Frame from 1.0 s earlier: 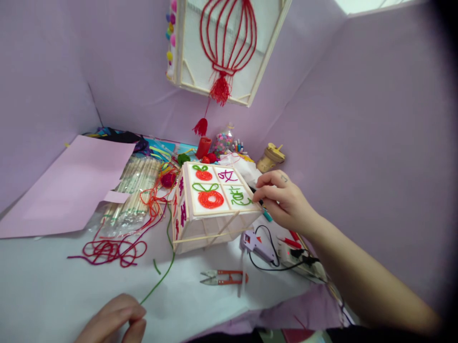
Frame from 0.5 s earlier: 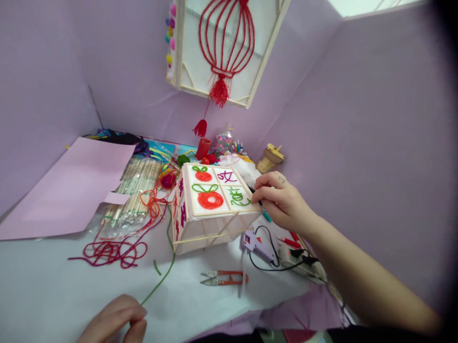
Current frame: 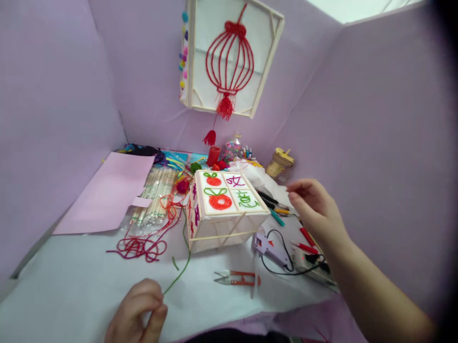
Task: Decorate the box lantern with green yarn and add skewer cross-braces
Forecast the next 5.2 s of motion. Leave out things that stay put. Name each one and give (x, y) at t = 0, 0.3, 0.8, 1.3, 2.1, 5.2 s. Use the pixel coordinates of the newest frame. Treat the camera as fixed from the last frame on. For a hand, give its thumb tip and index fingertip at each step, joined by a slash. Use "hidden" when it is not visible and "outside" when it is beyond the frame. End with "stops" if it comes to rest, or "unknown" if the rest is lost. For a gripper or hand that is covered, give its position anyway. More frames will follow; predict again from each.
decorated box lantern: (225, 208) (225, 208) (225, 208) (225, 208) (225, 208) (234, 205)
orange thread snips: (238, 278) (238, 278) (228, 275) (230, 281) hidden (106, 282)
long green yarn strand: (188, 260) (192, 274) (204, 273) (184, 296) stops
left hand: (156, 298)/(158, 313) (166, 301)/(165, 322) (202, 304)/(200, 314) outside/(210, 323) (132, 268)/(122, 269) (221, 200)/(221, 191)
right hand: (290, 193)/(287, 192) (284, 241)/(280, 245) (240, 280)/(234, 273) (234, 284)/(236, 289) (267, 231)/(262, 224) (259, 198)/(253, 197)

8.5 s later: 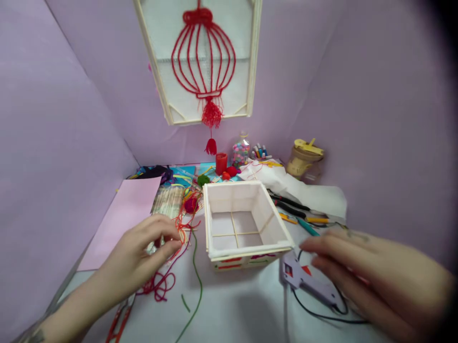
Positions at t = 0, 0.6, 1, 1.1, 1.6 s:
left hand: (176, 239)/(180, 245) (222, 269)/(225, 247) (215, 259)/(226, 250) (209, 259)/(221, 251) (129, 265)/(140, 251)
right hand: (309, 258)/(295, 247) (253, 183)/(249, 176) (251, 184)/(250, 187) (251, 186)/(251, 189) (292, 201)/(285, 191)

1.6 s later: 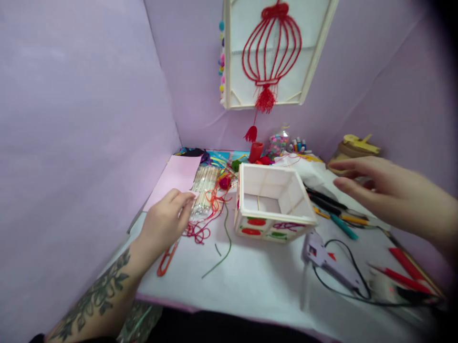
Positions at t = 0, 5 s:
left hand: (189, 203)/(194, 198) (205, 174)/(202, 173)

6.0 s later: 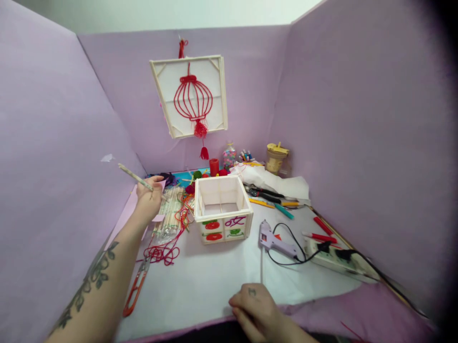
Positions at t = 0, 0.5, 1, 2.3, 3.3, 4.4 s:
wooden skewer stick: (155, 206) (159, 255) (202, 277) (313, 275) (292, 283) (247, 278)
wooden skewer stick: (152, 205) (155, 258) (186, 285) (312, 279) (292, 287) (240, 290)
right hand: (240, 307)/(232, 311) (239, 310)/(230, 312) (199, 288)/(187, 275) (343, 261)/(337, 259) (316, 258)/(310, 257) (268, 253)/(265, 258)

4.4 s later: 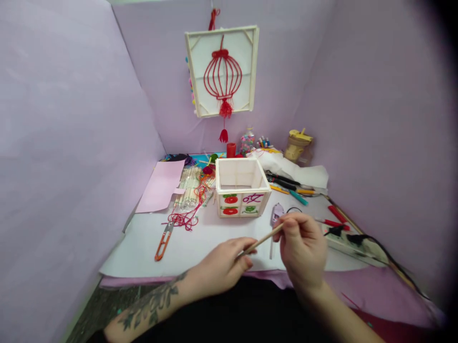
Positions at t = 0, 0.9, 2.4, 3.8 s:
wooden skewer stick: (263, 238) (242, 236) (242, 178) (241, 180)
wooden skewer stick: (260, 241) (196, 219) (203, 214) (203, 214)
left hand: (247, 253)/(252, 248) (200, 223)/(204, 221) (230, 185)/(235, 186) (241, 201)/(244, 185)
right hand: (287, 219)/(282, 223) (241, 233)/(241, 240) (239, 176)/(245, 181) (240, 176)/(242, 182)

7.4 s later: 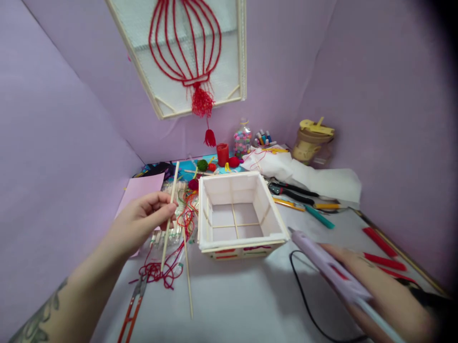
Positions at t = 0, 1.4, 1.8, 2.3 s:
wooden skewer stick: (170, 214) (229, 195) (232, 195) (231, 191)
left hand: (178, 204)/(174, 210) (189, 181)/(191, 183) (215, 195)/(221, 193) (224, 192)/(222, 196)

